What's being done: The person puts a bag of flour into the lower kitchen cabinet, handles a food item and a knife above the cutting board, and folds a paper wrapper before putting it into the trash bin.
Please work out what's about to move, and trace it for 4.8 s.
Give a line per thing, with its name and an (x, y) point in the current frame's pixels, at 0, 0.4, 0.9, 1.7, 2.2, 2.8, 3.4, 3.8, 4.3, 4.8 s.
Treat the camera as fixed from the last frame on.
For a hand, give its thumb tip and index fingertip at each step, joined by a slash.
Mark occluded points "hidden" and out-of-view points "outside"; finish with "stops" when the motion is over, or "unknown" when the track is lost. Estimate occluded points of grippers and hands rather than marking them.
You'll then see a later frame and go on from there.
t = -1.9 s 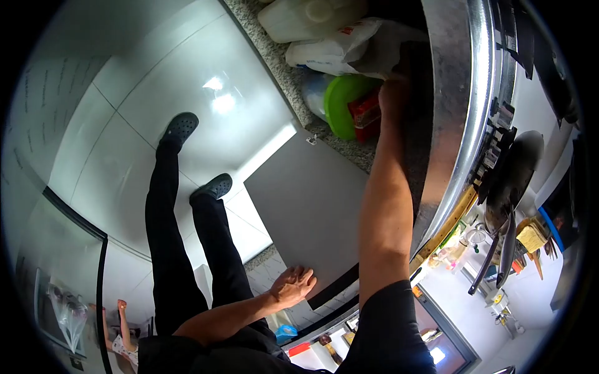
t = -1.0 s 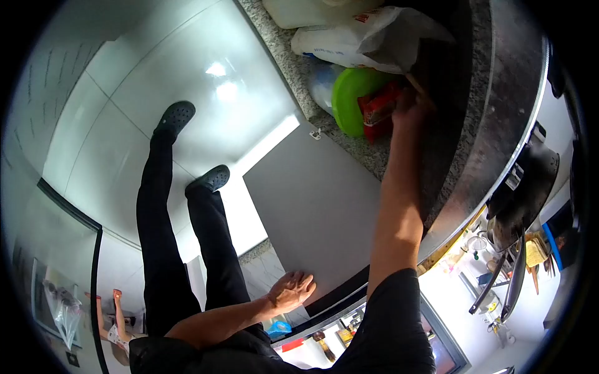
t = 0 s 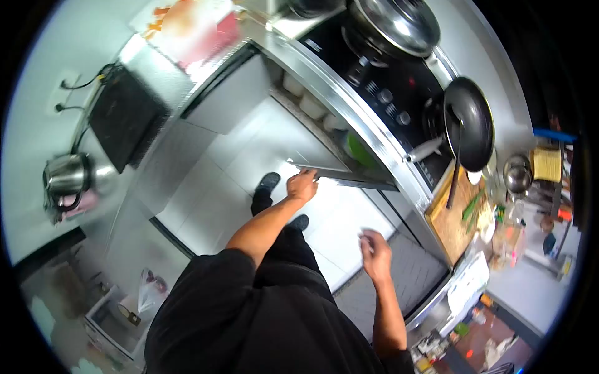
grey cabinet door: (335, 175) (347, 159) (347, 159) (347, 159) (347, 159) (347, 159) (347, 159) hidden hidden hidden
grey cabinet door: (227, 96) (227, 96) (234, 97) (252, 110) (280, 104) (278, 101) (278, 101) hidden hidden hidden
left hand: (316, 183)/(314, 175) (254, 140)/(244, 138) (195, 123)/(192, 118) (242, 146)/(232, 141) (310, 148)/(307, 138) (303, 173)/(303, 173) (394, 230)/(393, 227) (430, 245)/(430, 243) (431, 258)/(427, 253) (441, 249)/(438, 245)
right hand: (365, 241)/(367, 232) (368, 310)/(366, 313) (380, 301)/(377, 300) (345, 319)/(345, 318) (321, 329)/(318, 328) (340, 326)/(339, 325) (366, 322)/(365, 320) (408, 317)/(406, 316) (459, 285)/(461, 283) (437, 310)/(434, 309)

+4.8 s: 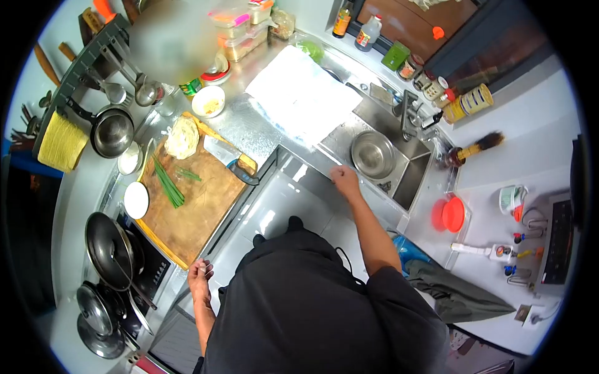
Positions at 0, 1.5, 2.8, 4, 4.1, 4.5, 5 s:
empty white printed flour bag: (302, 95) (297, 118) (330, 158) (368, 159) (371, 161) (376, 162) (409, 183)
left hand: (202, 263)/(203, 260) (245, 154)/(243, 151) (274, 125)/(278, 106) (313, 119)/(292, 124) (315, 121)/(293, 126) (308, 113)/(288, 120) (345, 117)/(329, 125)
right hand: (332, 171)/(333, 171) (358, 141)/(353, 135) (360, 182)/(365, 172) (376, 172)/(382, 164) (374, 173)/(384, 162) (386, 179)/(390, 169) (403, 197)/(406, 191)

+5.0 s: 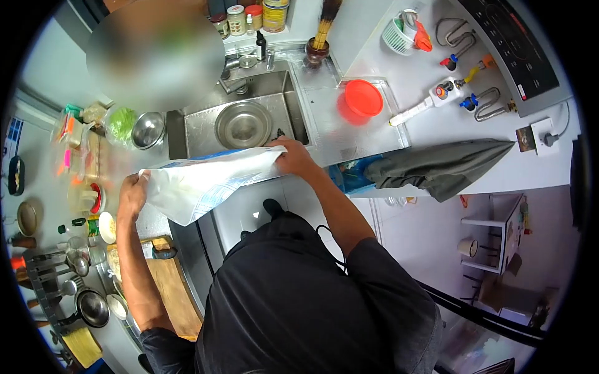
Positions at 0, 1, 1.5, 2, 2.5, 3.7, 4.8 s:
empty white printed flour bag: (211, 181) (349, 104) (354, 92) (343, 92) (324, 111) (289, 115) (289, 115)
left hand: (146, 171)/(149, 185) (156, 221)/(163, 220) (170, 276)/(174, 272) (185, 300)/(189, 295) (175, 312)/(177, 308) (140, 274)/(141, 265) (179, 117)/(180, 104)
right hand: (269, 155)/(269, 147) (385, 129)/(380, 129) (366, 128)/(367, 133) (369, 133)/(367, 139) (347, 149)/(348, 153) (129, 265)/(129, 263) (214, 97)/(194, 112)

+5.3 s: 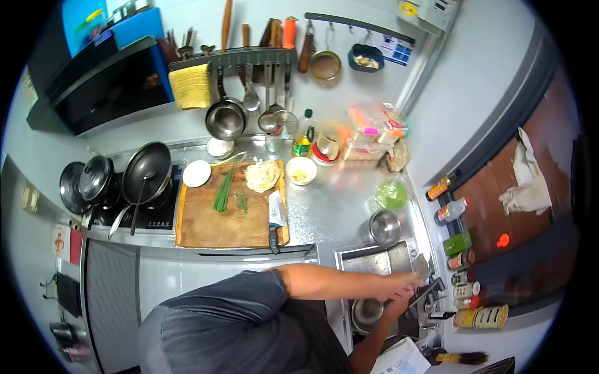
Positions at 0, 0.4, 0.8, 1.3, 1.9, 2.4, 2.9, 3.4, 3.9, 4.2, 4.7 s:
kitchen knife with black and blue handle: (275, 220) (275, 220) (275, 220) (277, 219) (278, 220) (279, 219) (283, 225) (298, 229) (298, 223) (278, 189) (203, 97)
left hand: (417, 272)/(419, 287) (385, 271)/(386, 279) (283, 225)/(288, 230) (195, 222)/(200, 225) (187, 218)/(193, 220) (185, 217)/(191, 220) (195, 215)/(201, 216) (187, 160)/(191, 160) (184, 89)/(178, 88) (178, 92)/(183, 92) (167, 92)/(181, 85)
right hand: (404, 288)/(404, 282) (396, 277)/(383, 268) (336, 259)/(338, 257) (263, 247)/(273, 241) (264, 249)/(272, 239) (264, 243)/(276, 231) (272, 247)/(284, 240) (295, 256)/(302, 249) (287, 252)/(296, 244) (260, 215)/(270, 204) (185, 125)/(185, 102)

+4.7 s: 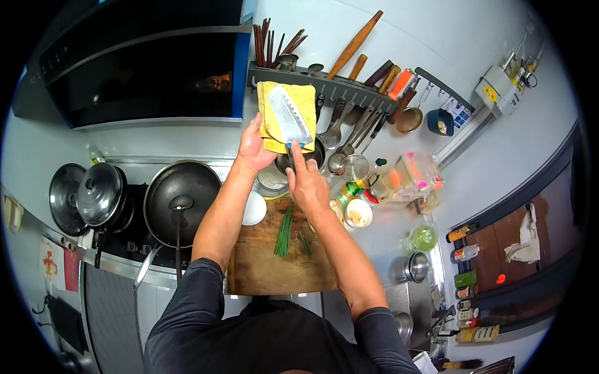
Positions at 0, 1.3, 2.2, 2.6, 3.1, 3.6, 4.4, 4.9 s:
kitchen knife with black and blue handle: (290, 126) (296, 146) (292, 161) (306, 136) (293, 148) (292, 136) (347, 271) (338, 257)
left hand: (259, 114)/(281, 109) (245, 110)/(281, 107) (237, 115)/(273, 110) (233, 116)/(274, 115) (238, 115)/(275, 110) (235, 116)/(270, 109) (254, 168)/(264, 162) (281, 245)/(286, 248)
right hand: (294, 174)/(301, 145) (319, 171)/(305, 178) (310, 186)/(299, 200) (318, 177)/(319, 175) (307, 197)/(299, 168) (308, 169)/(300, 168) (350, 291)/(355, 285) (331, 278)/(343, 270)

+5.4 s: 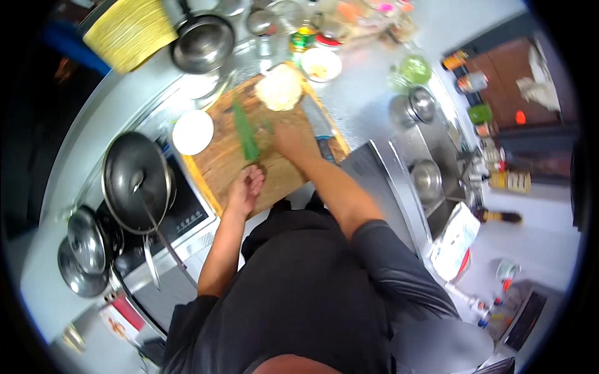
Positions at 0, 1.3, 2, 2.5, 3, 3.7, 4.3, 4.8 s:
empty white printed flour bag: (454, 241) (454, 241) (486, 255) (482, 257) (474, 246) (482, 244) (522, 177) (516, 173)
left hand: (248, 168)/(254, 168) (308, 171)/(313, 174) (396, 196)/(393, 198) (418, 198)/(416, 201) (460, 206)/(455, 207) (466, 207)/(464, 207) (497, 125)/(495, 122) (511, 116)/(513, 110)
right hand: (276, 134)/(279, 131) (434, 269)/(438, 269) (436, 261)/(440, 262) (434, 265)/(430, 266) (431, 266)/(429, 267) (437, 276)/(437, 276) (507, 232)/(505, 231) (531, 224)/(531, 223)

